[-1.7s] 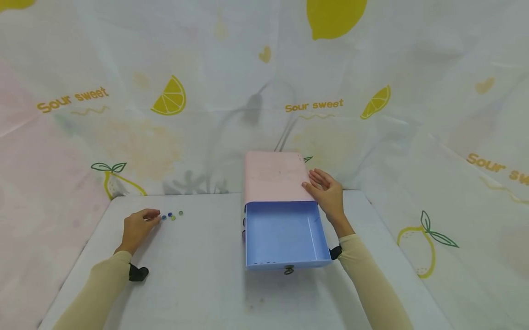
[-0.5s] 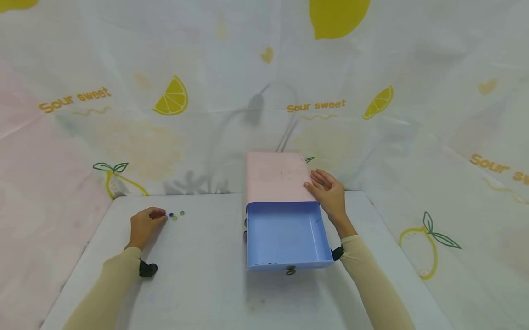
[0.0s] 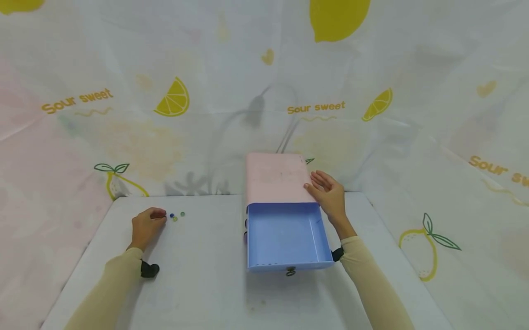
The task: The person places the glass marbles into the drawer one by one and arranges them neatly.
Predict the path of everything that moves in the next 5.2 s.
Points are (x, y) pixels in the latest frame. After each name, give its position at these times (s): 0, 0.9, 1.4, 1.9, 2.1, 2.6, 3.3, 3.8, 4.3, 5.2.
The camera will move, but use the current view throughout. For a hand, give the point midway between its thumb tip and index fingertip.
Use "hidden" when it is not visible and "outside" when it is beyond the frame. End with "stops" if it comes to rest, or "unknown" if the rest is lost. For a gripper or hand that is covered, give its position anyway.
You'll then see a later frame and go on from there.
light blue glass marble: (165, 217) (167, 212) (180, 204) (197, 207) (208, 221) (228, 238) (237, 244) (238, 245) (234, 233) (239, 218)
left hand: (158, 216) (160, 211) (174, 204) (190, 204) (195, 208) (219, 232) (234, 245) (234, 247) (230, 235) (235, 214)

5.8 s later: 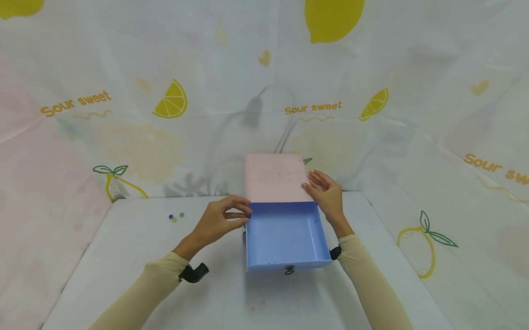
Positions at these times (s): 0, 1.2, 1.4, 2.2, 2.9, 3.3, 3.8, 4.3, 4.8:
light blue glass marble: (249, 216) (277, 242) (279, 247) (284, 261) hidden hidden hidden hidden hidden
left hand: (243, 214) (278, 240) (280, 246) (279, 248) (259, 219) (220, 203) (185, 210) (158, 212) (157, 213)

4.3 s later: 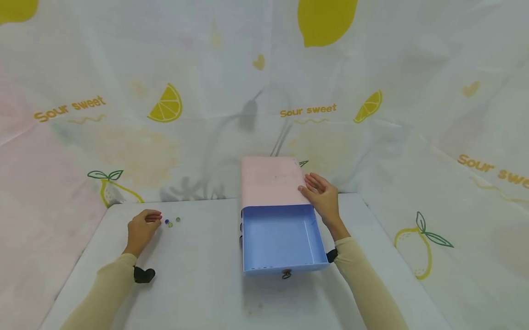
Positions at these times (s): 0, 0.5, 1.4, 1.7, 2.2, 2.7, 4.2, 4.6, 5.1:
dark blue glass marble: (167, 221) (167, 221) (168, 221) (167, 221) (167, 221) (167, 217) (233, 205) (251, 217) (268, 232)
left hand: (154, 217) (153, 218) (164, 218) (164, 219) (163, 219) (162, 215) (229, 207) (246, 218) (264, 234)

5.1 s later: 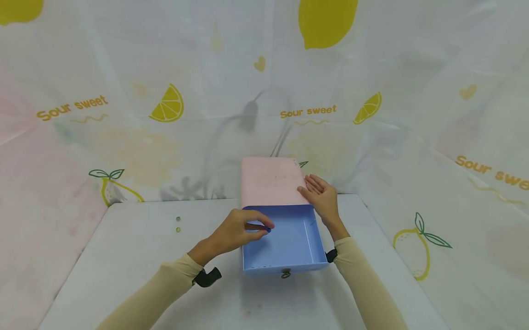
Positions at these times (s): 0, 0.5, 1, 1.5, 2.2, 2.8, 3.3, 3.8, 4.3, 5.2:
dark blue glass marble: (269, 230) (277, 242) (283, 250) (282, 255) hidden hidden hidden hidden hidden hidden
left hand: (264, 233) (274, 245) (282, 255) (282, 260) (279, 255) (265, 234) (220, 215) (192, 223) (171, 231) (170, 231)

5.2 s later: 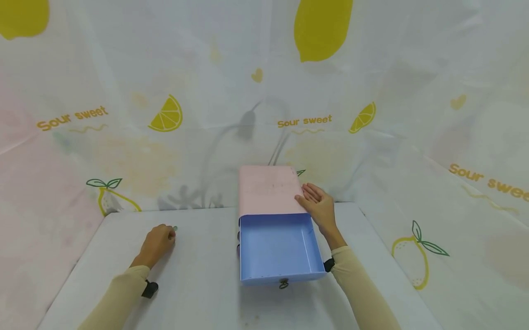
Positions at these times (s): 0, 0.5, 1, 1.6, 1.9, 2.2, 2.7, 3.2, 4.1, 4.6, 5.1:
yellow glass marble: hidden (173, 237) (179, 231) (197, 223) (209, 219) (221, 214) (233, 211) (246, 213) (269, 232) (274, 243) (279, 250)
left hand: (167, 240) (168, 237) (173, 230) (193, 224) (204, 220) (216, 217) (228, 213) (240, 213) (265, 231) (272, 240) (280, 248)

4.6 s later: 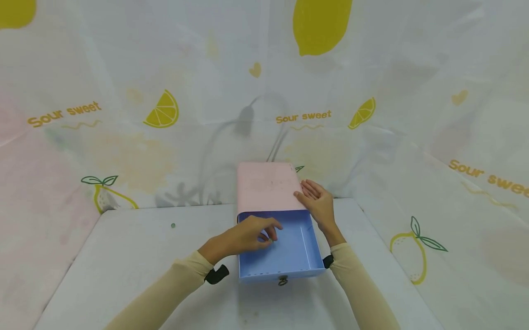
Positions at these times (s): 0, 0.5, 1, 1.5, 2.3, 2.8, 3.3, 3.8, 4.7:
yellow glass marble: (273, 241) (278, 248) (282, 258) (281, 260) hidden hidden hidden hidden hidden
left hand: (271, 238) (279, 246) (284, 256) (283, 257) (271, 248) (254, 235) (224, 218) (199, 204) (172, 215)

